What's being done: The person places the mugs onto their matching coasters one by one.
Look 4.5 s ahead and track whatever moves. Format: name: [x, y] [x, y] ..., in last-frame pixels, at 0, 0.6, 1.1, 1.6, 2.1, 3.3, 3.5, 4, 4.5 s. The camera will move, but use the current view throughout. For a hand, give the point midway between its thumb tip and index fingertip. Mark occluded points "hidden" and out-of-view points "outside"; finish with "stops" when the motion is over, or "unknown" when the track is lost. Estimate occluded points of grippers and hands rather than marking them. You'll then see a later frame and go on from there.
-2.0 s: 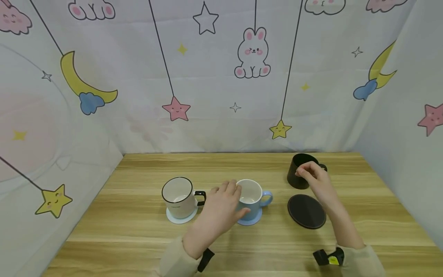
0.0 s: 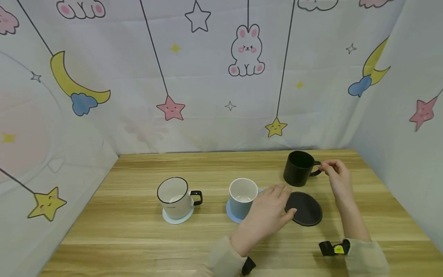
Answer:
left hand: [288, 197] [291, 196] [290, 195] [288, 197] [288, 200] [289, 206] stops
right hand: [316, 163] [318, 157] [317, 158] [312, 157] [308, 157] [309, 163] stops

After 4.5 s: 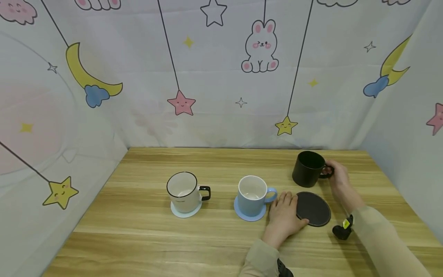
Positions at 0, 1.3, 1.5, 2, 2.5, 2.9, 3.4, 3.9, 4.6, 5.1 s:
black mug: [309, 168] [309, 170] [310, 170] [311, 171] [313, 173] [313, 177] [316, 184] [317, 190] [319, 198] [319, 200]
right hand: [319, 163] [321, 164] [322, 165] [323, 165] [326, 168] [329, 172] [334, 178] unknown

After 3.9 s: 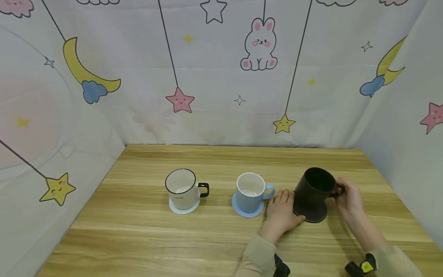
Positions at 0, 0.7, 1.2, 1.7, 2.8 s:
black mug: [314, 187] [316, 196] [316, 197] [316, 197] hidden

